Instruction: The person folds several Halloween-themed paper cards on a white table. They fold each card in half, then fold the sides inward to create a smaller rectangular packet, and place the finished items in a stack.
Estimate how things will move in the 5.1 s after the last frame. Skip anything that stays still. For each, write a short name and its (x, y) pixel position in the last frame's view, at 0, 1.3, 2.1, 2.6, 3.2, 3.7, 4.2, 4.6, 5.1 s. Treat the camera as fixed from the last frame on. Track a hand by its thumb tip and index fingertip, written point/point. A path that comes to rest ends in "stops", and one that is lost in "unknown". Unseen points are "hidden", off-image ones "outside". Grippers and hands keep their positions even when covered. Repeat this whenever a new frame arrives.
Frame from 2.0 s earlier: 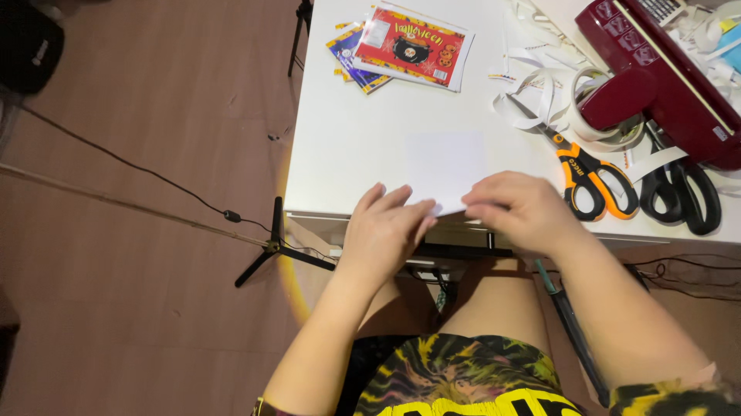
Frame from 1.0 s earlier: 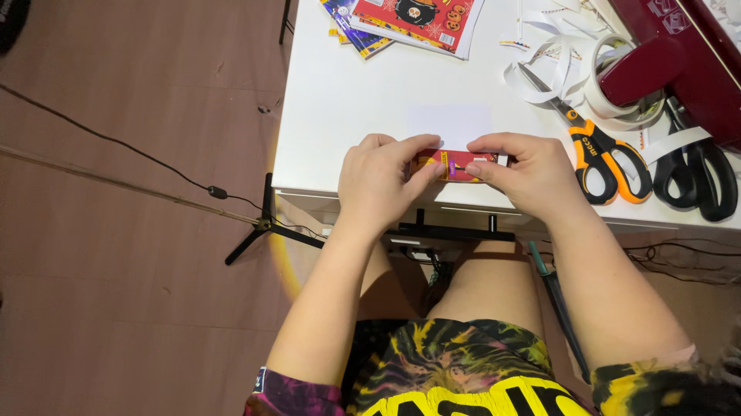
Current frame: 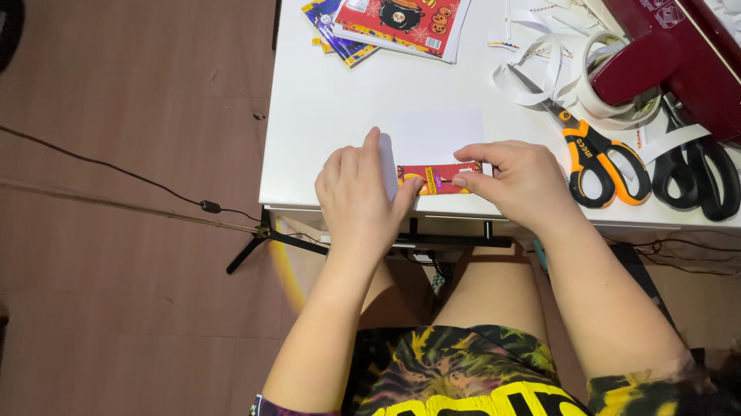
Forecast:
left hand: (413, 181)/(373, 136) (415, 173)/(411, 171) (416, 179)/(418, 167) (465, 230)/(466, 197) (397, 226)/(406, 196) (447, 252)/(451, 206) (410, 197)/(417, 172) (386, 171)/(380, 145) (430, 184)/(406, 153)
right hand: (459, 179)/(459, 155) (466, 172)/(470, 149) (488, 210)/(486, 188) (487, 208)/(487, 188) (485, 209)/(486, 189) (443, 227)/(455, 203) (439, 224)/(437, 195) (432, 226)/(433, 193) (480, 166)/(518, 140)

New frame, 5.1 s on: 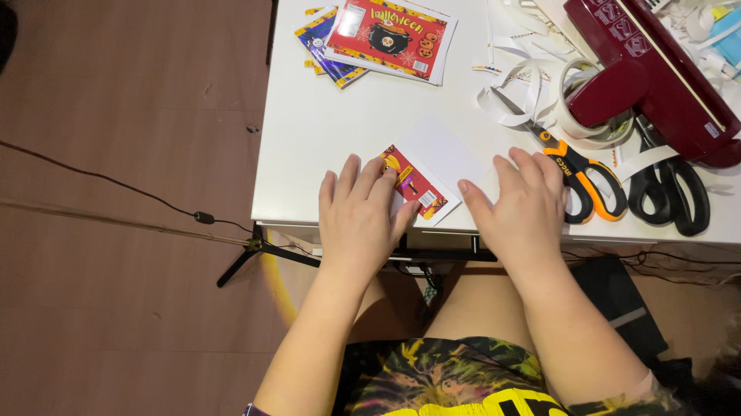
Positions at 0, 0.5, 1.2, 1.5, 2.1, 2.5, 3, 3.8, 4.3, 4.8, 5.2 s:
red Happy Halloween paper card: (430, 169) (433, 165) (415, 176) (419, 178) (452, 235) (459, 193) (441, 185) (439, 194) stops
left hand: (416, 202)/(393, 172) (412, 205)/(404, 182) (424, 213)/(417, 172) (442, 227)/(424, 174) (413, 226)/(426, 199) (441, 209)/(446, 203) (419, 220)/(432, 203) (416, 231)/(430, 216) (412, 229)/(424, 221) (414, 226)/(427, 211) (419, 218)/(426, 200)
right hand: (464, 185)/(500, 160) (458, 186)/(491, 156) (432, 224)/(425, 216) (448, 208)/(453, 194) (508, 224)/(503, 175) (483, 194)/(484, 188) (463, 204)/(462, 174) (465, 214)/(459, 205) stops

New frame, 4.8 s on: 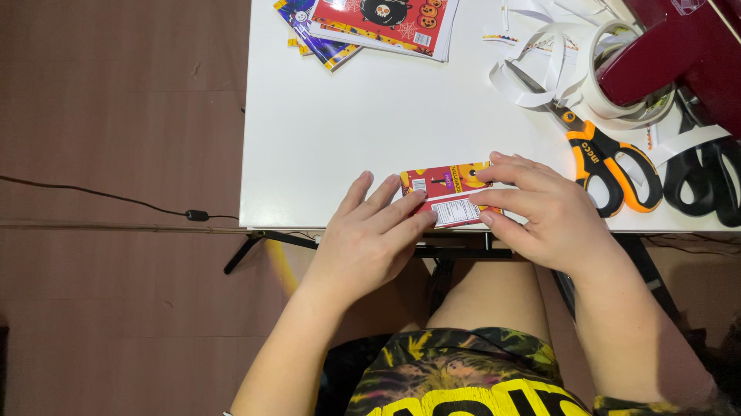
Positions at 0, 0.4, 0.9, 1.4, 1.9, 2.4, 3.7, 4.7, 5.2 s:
red Happy Halloween paper card: (447, 195) (446, 195) (447, 197) (446, 200) (493, 250) (502, 257) (464, 188) stops
left hand: (420, 230)/(434, 215) (425, 223)/(432, 203) (425, 225)/(427, 209) (415, 226)/(427, 215) (452, 239)/(449, 209) (467, 246)/(459, 228) (429, 233)/(434, 212) (468, 241)/(464, 211) (416, 239)/(424, 210)
right hand: (479, 212)/(472, 200) (481, 213)/(474, 205) (481, 214)/(474, 204) (477, 224)/(475, 215) (538, 216)/(533, 211) (542, 225)/(538, 221) (498, 217)/(492, 202) (498, 219)/(495, 209) (439, 240)/(435, 207)

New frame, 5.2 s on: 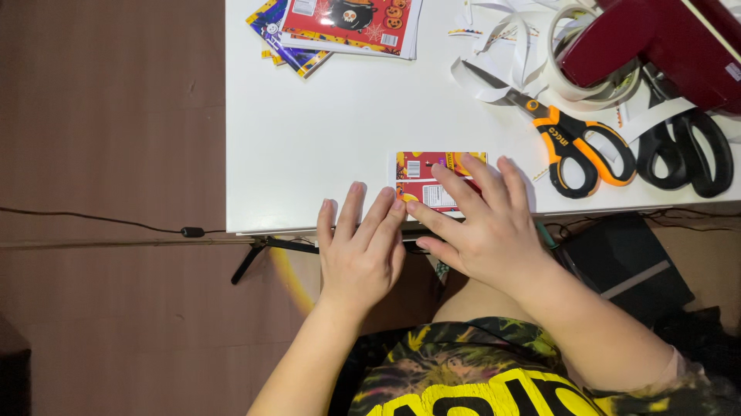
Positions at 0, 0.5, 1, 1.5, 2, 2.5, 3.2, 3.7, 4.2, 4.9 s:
red Happy Halloween paper card: (438, 181) (439, 183) (428, 191) (415, 171) (410, 173) (412, 170) (412, 171) (411, 170) (415, 170) (423, 196)
left hand: (395, 233)/(400, 204) (391, 238)/(399, 205) (444, 257)/(447, 251) (402, 192)/(398, 165) (410, 194)/(398, 154) (413, 197)/(392, 151) (413, 191)/(381, 147) (412, 192)/(402, 153) (410, 192)/(402, 150) (443, 234)/(449, 214)
right hand: (418, 232)/(409, 200) (475, 241)/(482, 214) (455, 210)/(474, 163) (421, 178)/(442, 154) (430, 172)/(430, 150) (420, 181)/(419, 154) (445, 175)/(428, 153) (442, 163)/(415, 129) (459, 179)/(440, 152) (509, 197)/(500, 187)

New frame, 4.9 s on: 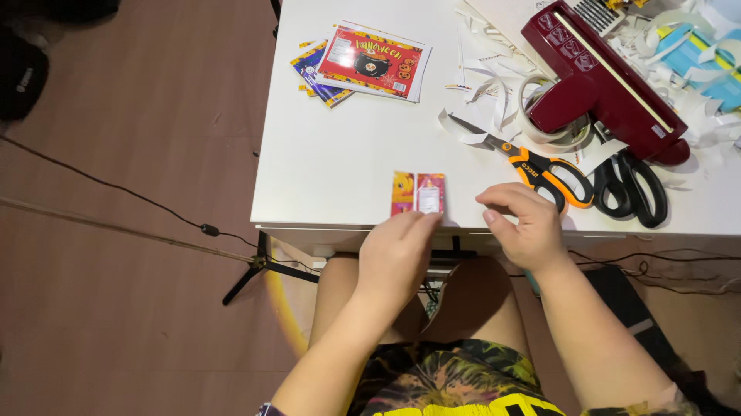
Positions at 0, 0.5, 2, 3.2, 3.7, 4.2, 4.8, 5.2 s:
red Happy Halloween paper card: (418, 201) (449, 228) (295, 84) (319, 70) (314, 65) stops
red Halloween cauldron paper card: (372, 65) (372, 65) (372, 65) (373, 58) (378, 68) (381, 65) (392, 155) (393, 159)
left hand: (432, 233)/(438, 217) (415, 245)/(415, 224) (306, 116)/(294, 91) (337, 105)/(316, 84) (331, 107)/(319, 82) (333, 107)/(322, 87) (329, 102)/(321, 85) (357, 113)/(353, 91)
right hand: (486, 207)/(480, 199) (473, 202)/(466, 180) (376, 109)/(369, 87) (396, 79)/(387, 68) (397, 95)/(391, 80) (405, 81)/(392, 62) (420, 177)/(406, 175) (432, 174)/(421, 176)

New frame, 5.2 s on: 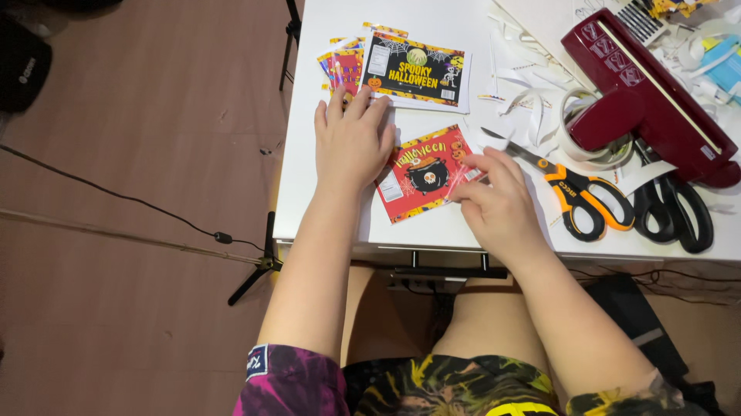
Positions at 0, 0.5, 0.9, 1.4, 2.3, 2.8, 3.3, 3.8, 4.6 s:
red Happy Halloween paper card: (346, 72) (349, 93) stops
red Halloween cauldron paper card: (426, 174) (442, 182) (447, 174) (458, 191) (445, 186) (445, 182) (439, 179) stops
left hand: (389, 125)/(385, 100) (395, 180)/(380, 136) (397, 190)/(394, 150) (390, 185)/(390, 177) (424, 217)/(419, 210) (408, 195)/(408, 175) (409, 185)/(410, 165) (408, 199)/(412, 188) (438, 235)/(434, 203)
right hand: (470, 194)/(458, 196) (487, 178)/(484, 181) (482, 183)/(486, 162) (489, 176)/(496, 193) (462, 207)/(456, 199) (459, 193)/(451, 188) (464, 190)/(448, 189) (463, 198)/(445, 198) (462, 199)/(446, 199)

